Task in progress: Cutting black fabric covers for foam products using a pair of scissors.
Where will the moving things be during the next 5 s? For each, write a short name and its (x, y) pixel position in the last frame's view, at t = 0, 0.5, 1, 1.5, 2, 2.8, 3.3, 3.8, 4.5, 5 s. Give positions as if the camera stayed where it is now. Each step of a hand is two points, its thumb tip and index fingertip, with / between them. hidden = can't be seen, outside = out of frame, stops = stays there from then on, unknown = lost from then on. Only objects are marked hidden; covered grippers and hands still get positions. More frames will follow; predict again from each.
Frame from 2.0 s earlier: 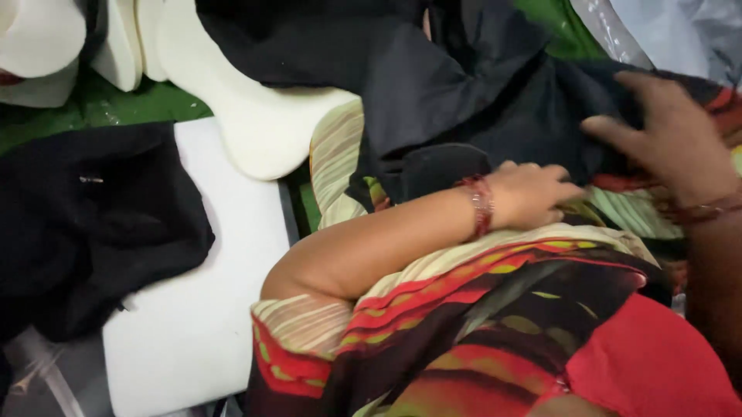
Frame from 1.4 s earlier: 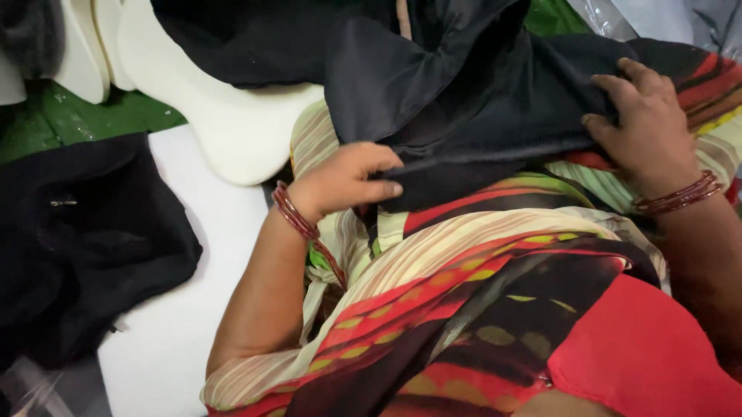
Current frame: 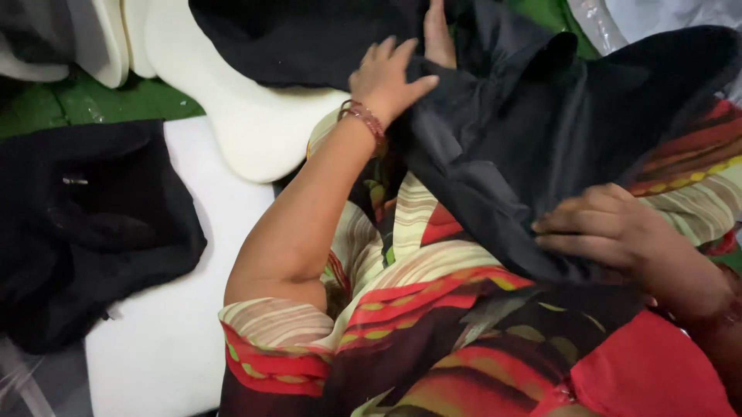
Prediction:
black fabric cover: (533, 133) (581, 134) (610, 91) (565, 130) (562, 146) (596, 94) (638, 121) (644, 106) (582, 124) (611, 109)
left hand: (433, 81)/(413, 39) (452, 125)/(458, 94) (525, 79)/(513, 86) (485, 108)/(499, 112) (520, 112)/(542, 116) (561, 125)/(576, 86) (506, 108)/(502, 56) (504, 118)/(507, 103) (481, 62)/(495, 54) (547, 105)/(584, 92)
right hand: (577, 277)/(541, 242) (712, 195)/(704, 172) (665, 232)/(691, 197) (596, 181)/(594, 177) (592, 211)/(585, 206) (617, 161)/(685, 108) unknown

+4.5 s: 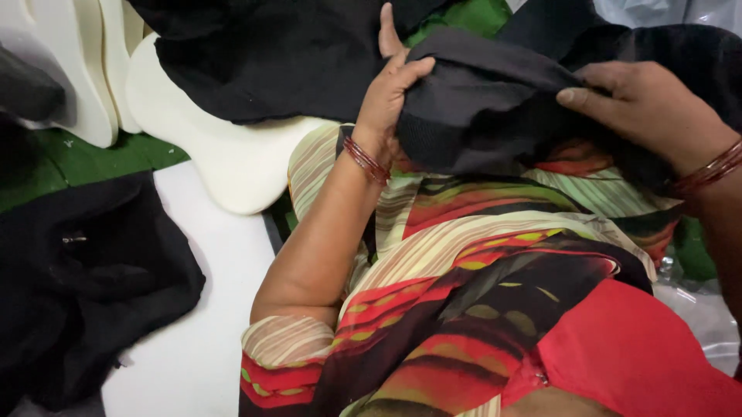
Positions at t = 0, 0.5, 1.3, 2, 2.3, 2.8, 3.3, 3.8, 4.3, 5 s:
black fabric cover: (533, 104) (551, 86) (628, 86) (483, 10) outside (443, 46) (444, 43) (465, 135) (468, 129) (482, 122)
left hand: (427, 62)/(440, 53) (489, 93)/(524, 74) (470, 96)/(467, 82) outside outside outside (401, 10)/outside (501, 70)/outside (480, 77)/(491, 62) (499, 103)/(510, 100)
right hand: (561, 111)/(577, 105) (544, 125)/(551, 94) outside outside (501, 0)/outside (485, 23)/outside outside (480, 42)/(489, 29) (529, 15)/(519, 30) (684, 48)/(666, 50)

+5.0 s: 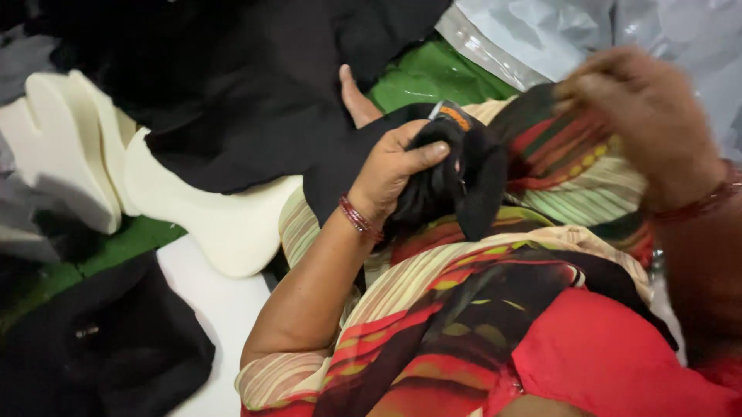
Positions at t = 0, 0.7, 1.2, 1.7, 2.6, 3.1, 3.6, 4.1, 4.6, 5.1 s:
black fabric cover: (435, 168) (474, 171) (457, 167) (410, 178) (405, 179) (401, 186) (400, 192) stops
red-handled scissors: hidden (684, 158) (668, 154) (627, 163) (531, 185) (536, 184) (540, 188) (543, 189) (542, 187) (548, 185)
left hand: (445, 151)/(455, 146) (456, 160)/(465, 147) (434, 171)/(440, 169) (397, 169)/(408, 156) (395, 161)/(401, 137) (396, 165)/(407, 145) (398, 170)/(410, 153) (394, 166)/(408, 147) (408, 172)/(421, 145) (408, 171)/(423, 146)
right hand: (586, 85)/(575, 87) (686, 196)/(688, 190) (667, 191)/(671, 188) unknown

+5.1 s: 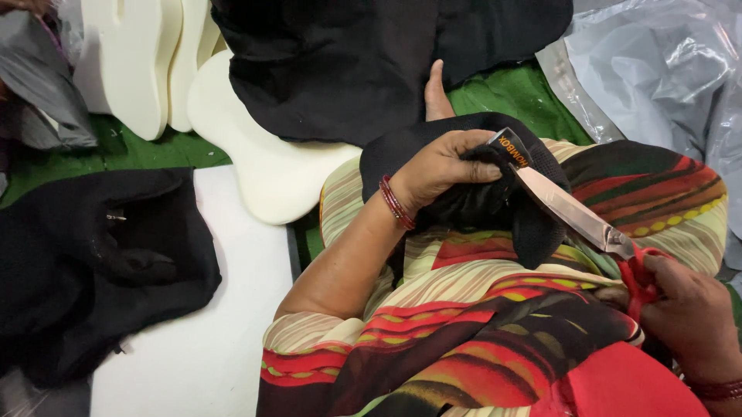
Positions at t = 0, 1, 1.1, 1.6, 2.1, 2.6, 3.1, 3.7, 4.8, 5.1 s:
red-handled scissors: (603, 234) (603, 235) (603, 235) (608, 236) (610, 234) (600, 237) (592, 235) (596, 232) (589, 231) (585, 234)
left hand: (496, 174)/(518, 156) (498, 173)/(516, 155) (498, 173)/(515, 157) (502, 173)/(518, 158) (501, 173)/(519, 158) (503, 173)/(521, 157) (505, 173)/(521, 159) (513, 178)/(529, 168) (521, 181)/(542, 170) (517, 176)/(532, 171)
right hand: (603, 296)/(642, 270) (596, 299)/(637, 261) (601, 299)/(642, 267) (641, 292)/(651, 274) (643, 290)/(654, 271) (595, 301)/(629, 265) (593, 301)/(617, 274) (592, 302)/(624, 265) (581, 297)/(609, 261) (596, 304)/(592, 273)

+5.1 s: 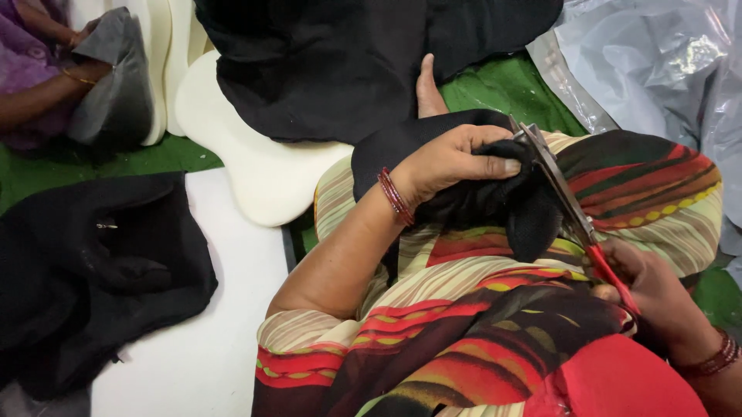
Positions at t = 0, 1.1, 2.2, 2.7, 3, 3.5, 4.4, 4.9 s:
red-handled scissors: (581, 226) (586, 222) (581, 224) (586, 225) (592, 223) (597, 224) (622, 223) (610, 222)
left hand: (511, 170)/(526, 164) (515, 172)/(537, 161) (519, 182)/(543, 168) (514, 183)/(540, 170) (512, 194)/(535, 185) (501, 200)/(523, 190) (507, 184)/(515, 181) (517, 180)/(539, 167)
right hand: (593, 296)/(589, 265) (579, 288)/(607, 252) (583, 295)/(599, 267) (591, 300)/(608, 261) (596, 292)/(622, 239) (597, 294)/(641, 261) (603, 292)/(626, 266) (595, 285)/(645, 264)

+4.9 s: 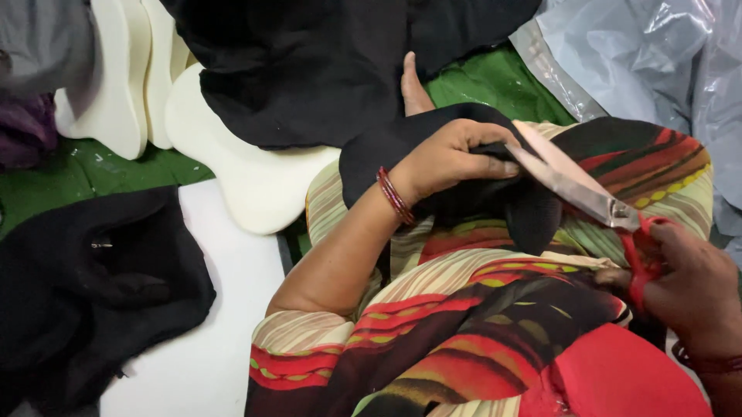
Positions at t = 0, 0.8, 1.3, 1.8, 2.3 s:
black fabric cover: (470, 188) (469, 198) (488, 170) (482, 173) (478, 182)
red-handled scissors: (609, 210) (587, 213) (623, 195) (573, 199) (574, 204)
left hand: (509, 172)/(530, 158) (505, 189)/(523, 179) (488, 140)/(497, 131) (491, 162)/(500, 142) (491, 173)/(505, 150)
right hand: (597, 274)/(646, 250) (583, 283)/(627, 246) (595, 258)/(638, 236) (568, 268)/(614, 227) (572, 269)/(617, 227)

